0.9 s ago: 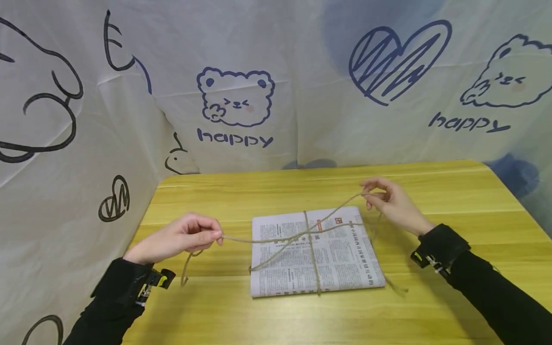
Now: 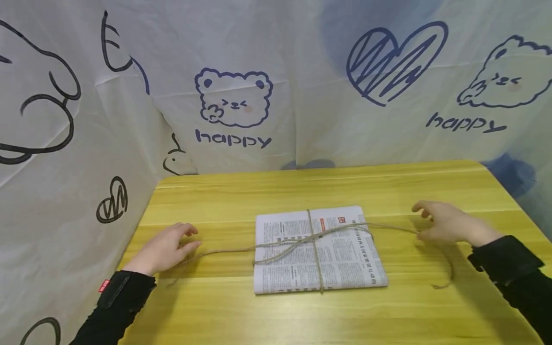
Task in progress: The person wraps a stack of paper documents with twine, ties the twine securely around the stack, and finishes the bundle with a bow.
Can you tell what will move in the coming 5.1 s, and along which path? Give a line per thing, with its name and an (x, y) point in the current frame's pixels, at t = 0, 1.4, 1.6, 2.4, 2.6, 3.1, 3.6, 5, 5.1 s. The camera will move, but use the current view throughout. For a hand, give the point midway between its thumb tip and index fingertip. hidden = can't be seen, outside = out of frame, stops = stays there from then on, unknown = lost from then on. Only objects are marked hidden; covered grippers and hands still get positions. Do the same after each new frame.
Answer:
left hand: (204, 236) (159, 202) (168, 183) unknown
right hand: (397, 219) (371, 217) (374, 225) (372, 233) (371, 233) (331, 235) (326, 238) (316, 250) (321, 250)

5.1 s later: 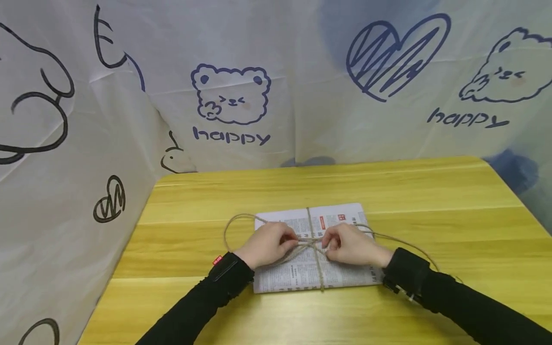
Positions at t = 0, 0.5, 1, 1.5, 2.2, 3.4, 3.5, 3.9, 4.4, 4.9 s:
left hand: (293, 241) (284, 248) (316, 235) (331, 226) (245, 166) unknown
right hand: (320, 249) (322, 254) (347, 230) (364, 219) (390, 241) (392, 224) (391, 223) (391, 233) (405, 255) (403, 263)

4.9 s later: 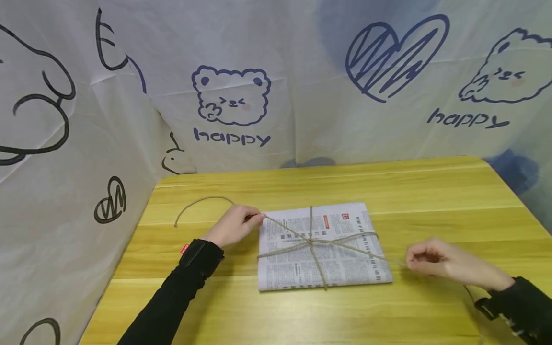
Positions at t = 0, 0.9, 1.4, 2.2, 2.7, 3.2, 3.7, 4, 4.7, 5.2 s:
folded newspaper stack: (322, 246) (321, 247) (321, 247) (321, 247) (322, 246) (322, 247) (323, 248) (324, 249) (322, 249) (313, 256)
brown jute twine: (310, 241) (312, 240) (312, 237) (316, 238) (321, 236) (317, 232) (318, 231) (320, 230) (329, 233) (326, 247)
left hand: (263, 218) (282, 200) (280, 179) (297, 205) (317, 245) (355, 274) (356, 280) (349, 285) (278, 271) (268, 243)
right hand: (403, 264) (369, 297) (353, 293) (339, 243) (321, 221) (317, 211) (319, 208) (320, 208) (347, 230) (351, 258)

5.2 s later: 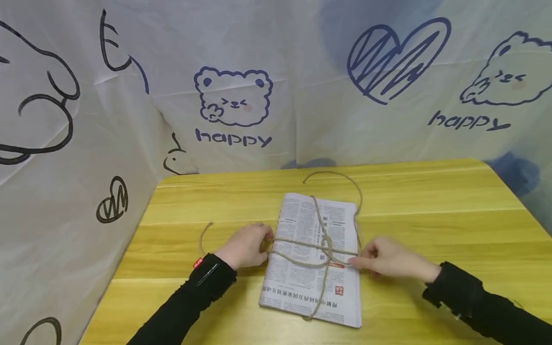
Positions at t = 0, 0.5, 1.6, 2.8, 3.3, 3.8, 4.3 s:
folded newspaper stack: (314, 257) (313, 259) (321, 260) (329, 266) stops
left hand: (269, 244) (285, 252) (265, 236) (267, 251) (262, 252) (260, 247) (262, 232)
right hand: (352, 259) (347, 257) (367, 264) (371, 257) (377, 260) (381, 261) (385, 253)

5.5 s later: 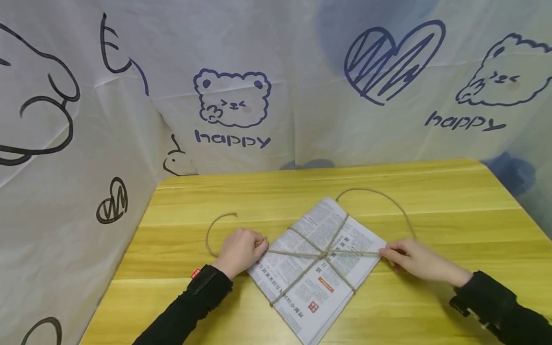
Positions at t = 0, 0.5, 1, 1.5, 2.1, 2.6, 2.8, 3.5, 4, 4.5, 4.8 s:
folded newspaper stack: (317, 265) (316, 264) (319, 270) (319, 270) (319, 270) (319, 270) (319, 270) (319, 270) (320, 271) (323, 275) (324, 274)
brown jute twine: (323, 255) (323, 255) (325, 258) (325, 259) (323, 260) (324, 263) (328, 265) (332, 263) (331, 259) (330, 263) (332, 263)
left hand: (259, 242) (258, 245) (264, 254) (270, 275) (278, 258) (308, 229) (318, 223) (271, 211) (253, 216) (255, 232) (275, 252)
right hand: (378, 255) (368, 242) (358, 226) (349, 210) (324, 237) (327, 277) (343, 272) (376, 277) (402, 255) (411, 254) (390, 259)

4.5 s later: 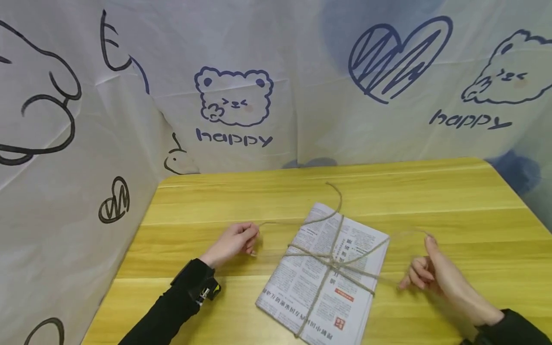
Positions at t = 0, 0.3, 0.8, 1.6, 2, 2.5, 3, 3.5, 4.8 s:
folded newspaper stack: (326, 275) (326, 275) (339, 273) stops
left hand: (257, 231) (278, 252) (258, 235) (218, 228) (216, 206) (251, 174) (306, 151) (329, 179) (296, 203)
right hand: (415, 255) (393, 259) (418, 227) (443, 235) (424, 221) (374, 202) (338, 208) (333, 215) (340, 207)

